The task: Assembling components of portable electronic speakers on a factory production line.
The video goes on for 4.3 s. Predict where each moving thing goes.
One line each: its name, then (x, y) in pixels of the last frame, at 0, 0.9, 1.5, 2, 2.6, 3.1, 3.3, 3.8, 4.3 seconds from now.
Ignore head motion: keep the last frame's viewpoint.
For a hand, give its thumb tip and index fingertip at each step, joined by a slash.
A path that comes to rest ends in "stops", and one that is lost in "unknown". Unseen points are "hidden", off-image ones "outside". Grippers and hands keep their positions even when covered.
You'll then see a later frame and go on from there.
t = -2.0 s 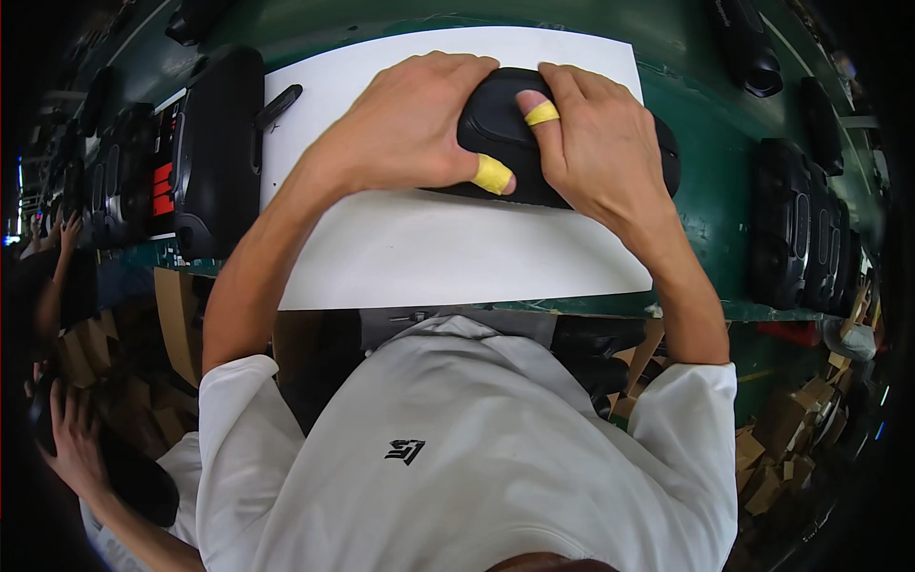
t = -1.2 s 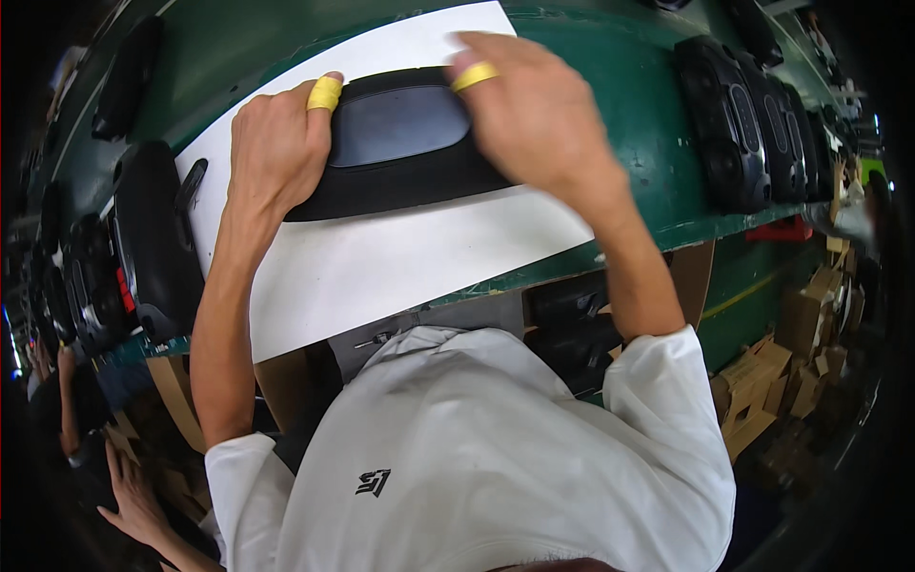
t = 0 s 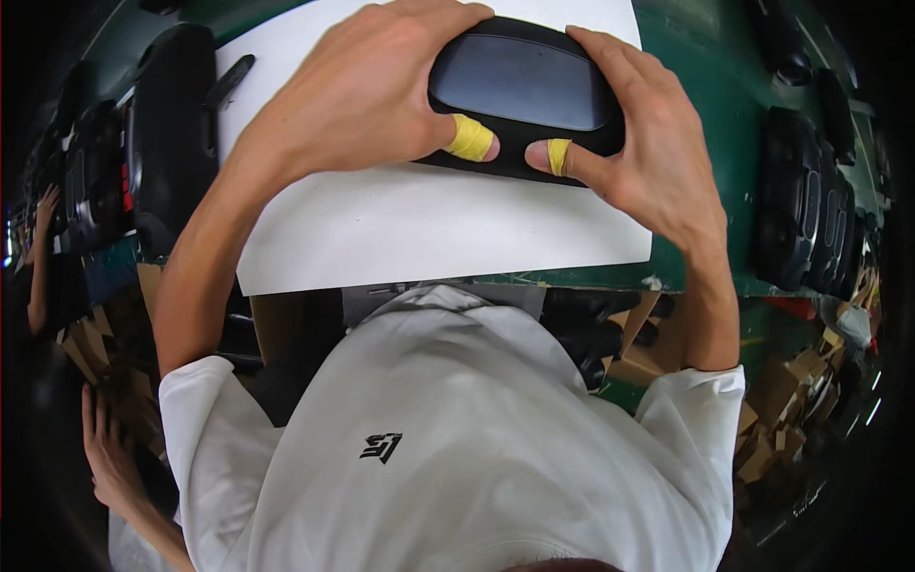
black portable speaker: (493, 100) (506, 103) outside outside outside outside stops
black portable speaker: outside outside outside outside outside outside outside outside (508, 117)
left hand: (461, 137)/(483, 16) (378, 81)/(388, 26) outside outside outside unknown
right hand: (548, 146)/(578, 35) (660, 110)/(651, 75) outside outside outside outside outside outside (683, 74)/(650, 68)

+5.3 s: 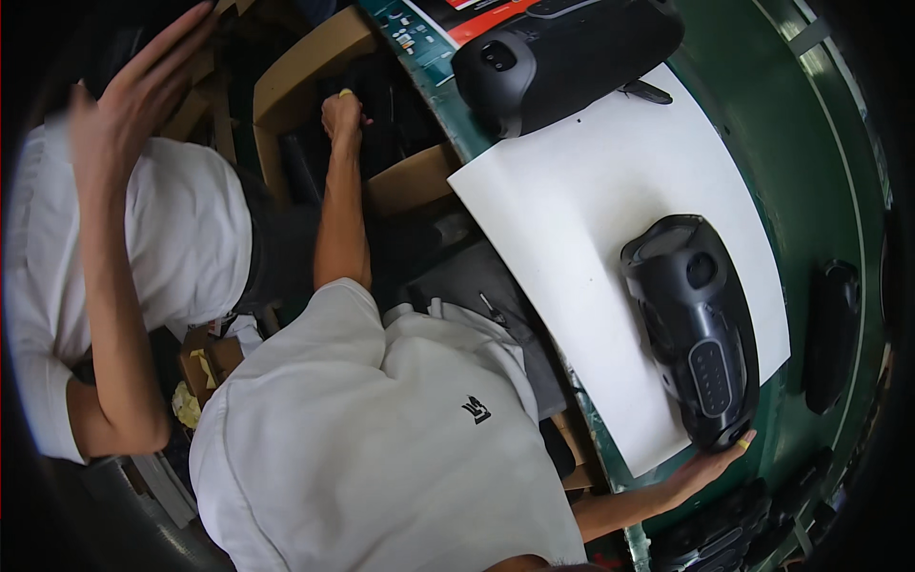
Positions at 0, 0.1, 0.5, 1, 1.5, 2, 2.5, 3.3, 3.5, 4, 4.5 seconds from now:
black mesh speaker grille cover: (375, 114) (361, 101) (376, 253) (626, 420) (607, 408) (613, 421) (694, 385) (689, 372) (677, 379) (666, 366) (676, 373)
left hand: (351, 94)/(359, 102) (344, 90)/(339, 97) (325, 298)/(297, 277) (581, 397)/(668, 406) (559, 377)/(603, 372) (558, 386)/(629, 378) (639, 356)/(725, 321) (651, 331)/(726, 314) (700, 325)/(726, 309) (739, 332)/(744, 316) (733, 333)/(737, 301)
right hand: (749, 439)/(742, 424) (750, 430)/(747, 415) (678, 459)/(749, 459) (595, 438)/(671, 440) (583, 438)/(633, 440) (586, 451)/(670, 429) (664, 439)/(732, 425) (666, 419)/(737, 393) (673, 420)/(736, 399) (688, 421)/(754, 403) (708, 408)/(757, 384)

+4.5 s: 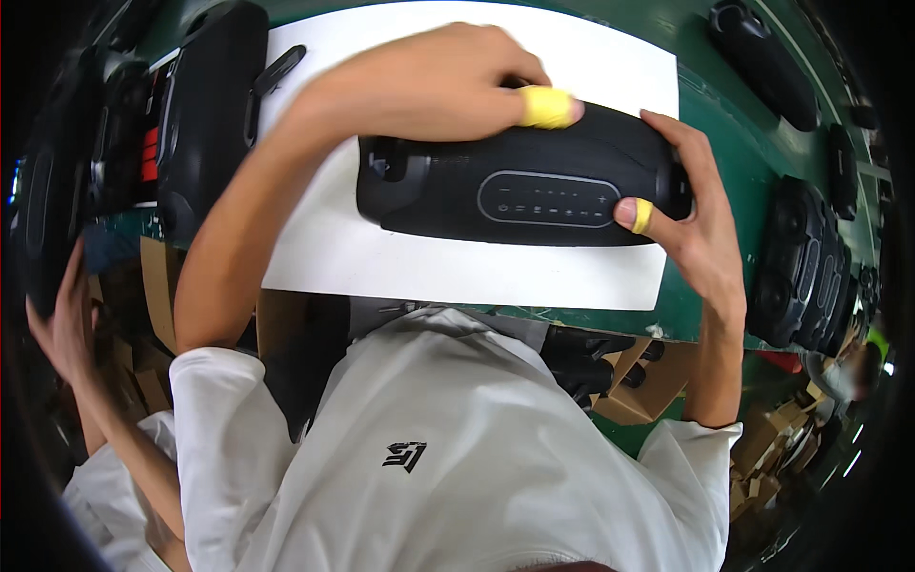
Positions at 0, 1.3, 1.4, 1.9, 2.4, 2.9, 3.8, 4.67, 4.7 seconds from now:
black portable speaker: (522, 174) (515, 167) (513, 168) (525, 82) (594, 76) (520, 141) (505, 139) (511, 140) (516, 140)
black mesh speaker grille cover: (536, 222) (522, 225) (524, 228) (529, 72) (613, 135) (533, 191) (490, 188) (504, 189) (508, 192)
left hand: (539, 124)/(523, 88) (439, 236)/(489, 129) (441, 234)/(490, 131) (398, 53)/(411, 82) (529, 155)/outside (469, 188)/(537, 72) (468, 57)/(451, 54) (480, 89)/(472, 51) (489, 114)/(485, 53)
right hand: (612, 210)/(648, 122) (591, 250)/(563, 134) (592, 243)/(564, 130) (580, 81)/(584, 50) (524, 190)/(528, 128) (521, 289)/(542, 207) (537, 209)/(576, 95) (553, 213)/(593, 84) (552, 207)/(591, 83)

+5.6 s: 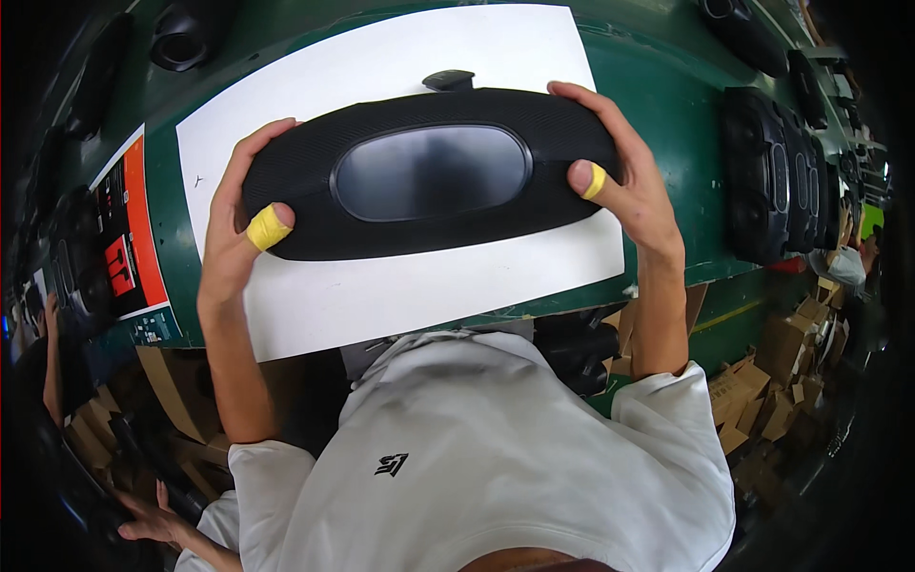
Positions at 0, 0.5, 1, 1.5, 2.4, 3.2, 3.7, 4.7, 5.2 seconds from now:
black portable speaker: (432, 174) (440, 163) (421, 174) (417, 156) (460, 45) outside outside outside outside
black mesh speaker grille cover: (436, 233) (443, 223) (436, 232) (428, 210) (471, 29) hidden hidden hidden hidden
black portable speaker: (97, 79) (97, 79) (97, 79) (97, 79) (97, 79) (97, 79) (97, 79) (166, 7) (163, 17)
left hand: (303, 215)/(287, 129) (282, 186)/(294, 117) (261, 207)/(275, 132) (245, 177)/(270, 121) (311, 50)/outside outside outside outside unknown
right hand: (564, 166)/(558, 89) (609, 140)/(584, 94) (589, 136)/(563, 119) (566, 164)/(562, 115) (624, 22)/(627, 15) outside outside (153, 64)/(187, 14) outside

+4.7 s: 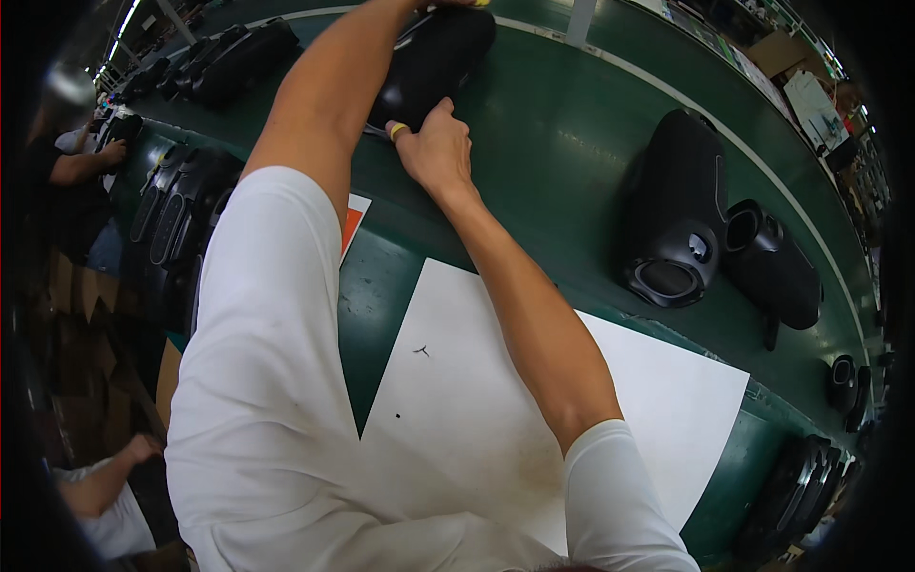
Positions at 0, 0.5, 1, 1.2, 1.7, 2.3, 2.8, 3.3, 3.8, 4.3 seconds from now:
black portable speaker: (433, 64) (451, 98) (616, 459) (607, 458) (595, 476) stops
black mesh speaker grille cover: hidden hidden hidden hidden (281, 422) (227, 461) outside outside outside outside
left hand: (477, 3)/(462, 9) (394, 4)/(380, 21) (530, 427)/(496, 399) (509, 467)/(494, 442) (315, 451)/(310, 446) (226, 489)/(229, 475) outside outside outside/(492, 568) outside/(539, 545)
right hand: (399, 132)/(458, 106) (569, 89)/(531, 99) (744, 424)/(729, 390) (734, 430)/(722, 397) (771, 471)/(774, 441) outside outside outside outside/(541, 566) outside/(652, 562)

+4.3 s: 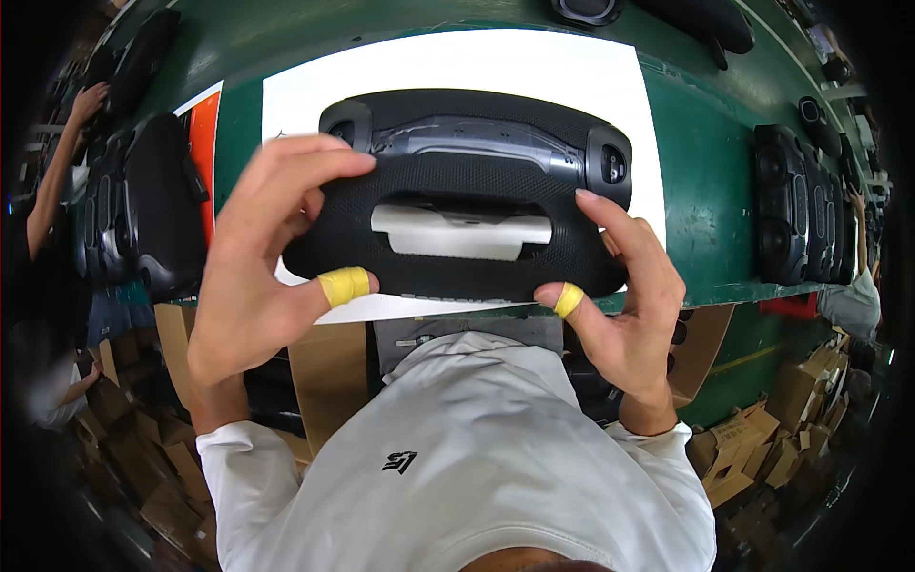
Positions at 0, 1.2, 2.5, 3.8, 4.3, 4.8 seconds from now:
black portable speaker: (479, 143) (475, 159) (477, 163) (481, 173) (483, 172) (472, 177)
black mesh speaker grille cover: (460, 229) (478, 197) (477, 195) (489, 210) stops
left hand: (364, 300)/(368, 168) (381, 207)/(419, 149) (451, 89)/(447, 85) (452, 109)/(428, 118) (470, 144)/(463, 104) (366, 107)/(375, 72)
right hand: (536, 294)/(586, 193) (549, 233)/(570, 158) (533, 221)/(556, 127) (555, 160)/(561, 101) (511, 139)/(514, 100) (520, 147)/(509, 97)

